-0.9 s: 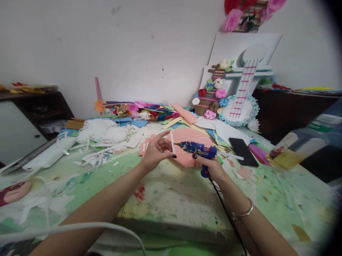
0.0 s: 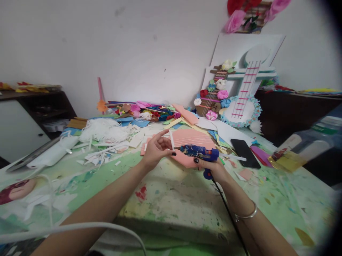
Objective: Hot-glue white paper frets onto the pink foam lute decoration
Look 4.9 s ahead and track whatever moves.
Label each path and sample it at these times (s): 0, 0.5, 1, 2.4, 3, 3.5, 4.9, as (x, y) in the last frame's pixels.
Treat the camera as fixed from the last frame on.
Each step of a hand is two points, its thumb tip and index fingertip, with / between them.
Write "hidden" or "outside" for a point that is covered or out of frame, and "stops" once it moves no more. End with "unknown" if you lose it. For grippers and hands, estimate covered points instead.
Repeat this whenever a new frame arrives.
white paper fret strip: (172, 140) (171, 140) (172, 140) (175, 143) (179, 151) stops
left hand: (176, 152)/(170, 130) (175, 152)/(169, 130) (175, 152)/(169, 130) (176, 156)/(173, 133) (179, 166)/(180, 138) stops
right hand: (194, 159)/(191, 157) (195, 161)/(197, 164) (196, 161)/(198, 164) (197, 160)/(197, 163) (200, 157)/(199, 159) (201, 155)/(201, 157) (202, 154)/(201, 156)

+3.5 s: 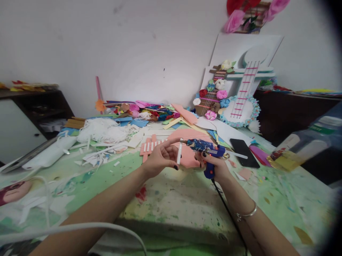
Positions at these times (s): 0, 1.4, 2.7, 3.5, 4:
blue hot glue gun: (209, 149) (211, 149) (272, 193) (265, 186) (265, 186)
right hand: (201, 155)/(201, 157) (202, 154)/(202, 156) (271, 197)/(279, 203) (181, 166)/(188, 144) (183, 166)/(189, 144)

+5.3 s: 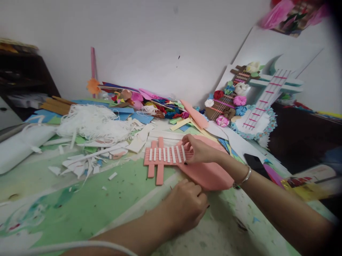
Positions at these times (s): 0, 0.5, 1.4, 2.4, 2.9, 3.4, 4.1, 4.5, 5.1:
pink foam lute: (199, 166) (199, 166) (199, 166) (199, 166) (199, 166) (199, 166) (199, 166) (199, 166) (203, 159)
left hand: (208, 204)/(201, 205) (208, 209)/(201, 207) (208, 208)/(201, 207) (208, 208)/(201, 207) (206, 200)/(200, 201) (194, 176)/(188, 155) (193, 175)/(188, 155) (190, 174)/(187, 152) (189, 167)/(184, 171)
right hand: (186, 162)/(183, 145) (187, 162)/(183, 144) (187, 163)/(184, 147) (185, 164)/(184, 148) (186, 162)/(183, 148) (188, 160)/(183, 145) (229, 159)/(225, 159) (242, 160)/(239, 165) (230, 168)/(233, 161)

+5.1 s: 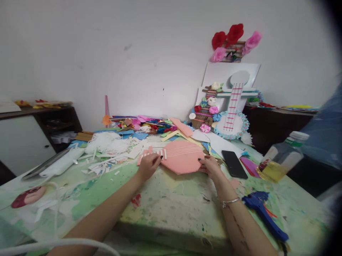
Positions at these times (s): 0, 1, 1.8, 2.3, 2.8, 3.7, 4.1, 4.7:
white paper fret strip: (165, 154) (175, 121) (180, 127) (162, 121) (159, 119) (186, 129) (186, 129) hidden
pink foam lute: (178, 156) (177, 135) (177, 140) (162, 135) (159, 130) (185, 137) stops
white paper sheet: (156, 144) (156, 144) (156, 144) (156, 144) (156, 144) (156, 144) (156, 144) (155, 158)
left hand: (161, 158)/(160, 162) (161, 138)/(160, 131) (162, 151)/(161, 143) (150, 143)/(148, 139) (149, 138)/(147, 134) (178, 139)/(177, 137) unknown
right hand: (198, 159)/(203, 155) (192, 156)/(196, 152) (188, 160)/(191, 158) (199, 152)/(201, 155) (194, 161)/(191, 159) (188, 167)/(182, 165) (186, 169)/(182, 166) (180, 173)/(175, 161)

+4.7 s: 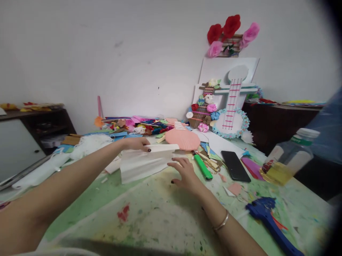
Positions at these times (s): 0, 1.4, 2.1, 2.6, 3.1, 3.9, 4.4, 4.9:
white paper sheet: (147, 162) (154, 182) (154, 191) (155, 182) (160, 174) (161, 172) (158, 173) (157, 172)
left hand: (151, 151)/(148, 153) (152, 162)/(151, 163) (155, 171)/(158, 162) (156, 182)/(156, 180) (150, 172)/(143, 172) (149, 172)/(154, 166) (148, 174)/(149, 164) (149, 182)/(162, 176)

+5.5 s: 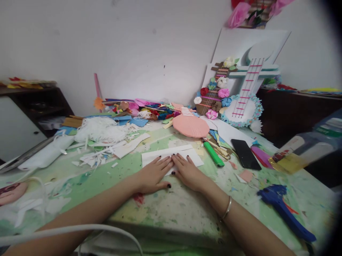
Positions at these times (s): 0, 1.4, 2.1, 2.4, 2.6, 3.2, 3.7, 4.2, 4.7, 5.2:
left hand: (171, 186)/(175, 164) (171, 186)/(176, 168) (175, 193)/(177, 175) (167, 193)/(170, 177) (159, 190)/(164, 179) (147, 188)/(150, 182) (160, 181)/(164, 181) (159, 179)/(162, 181) (162, 177)/(164, 177) (163, 174)/(163, 175)
right hand: (176, 172)/(171, 157) (182, 167)/(178, 153) unknown

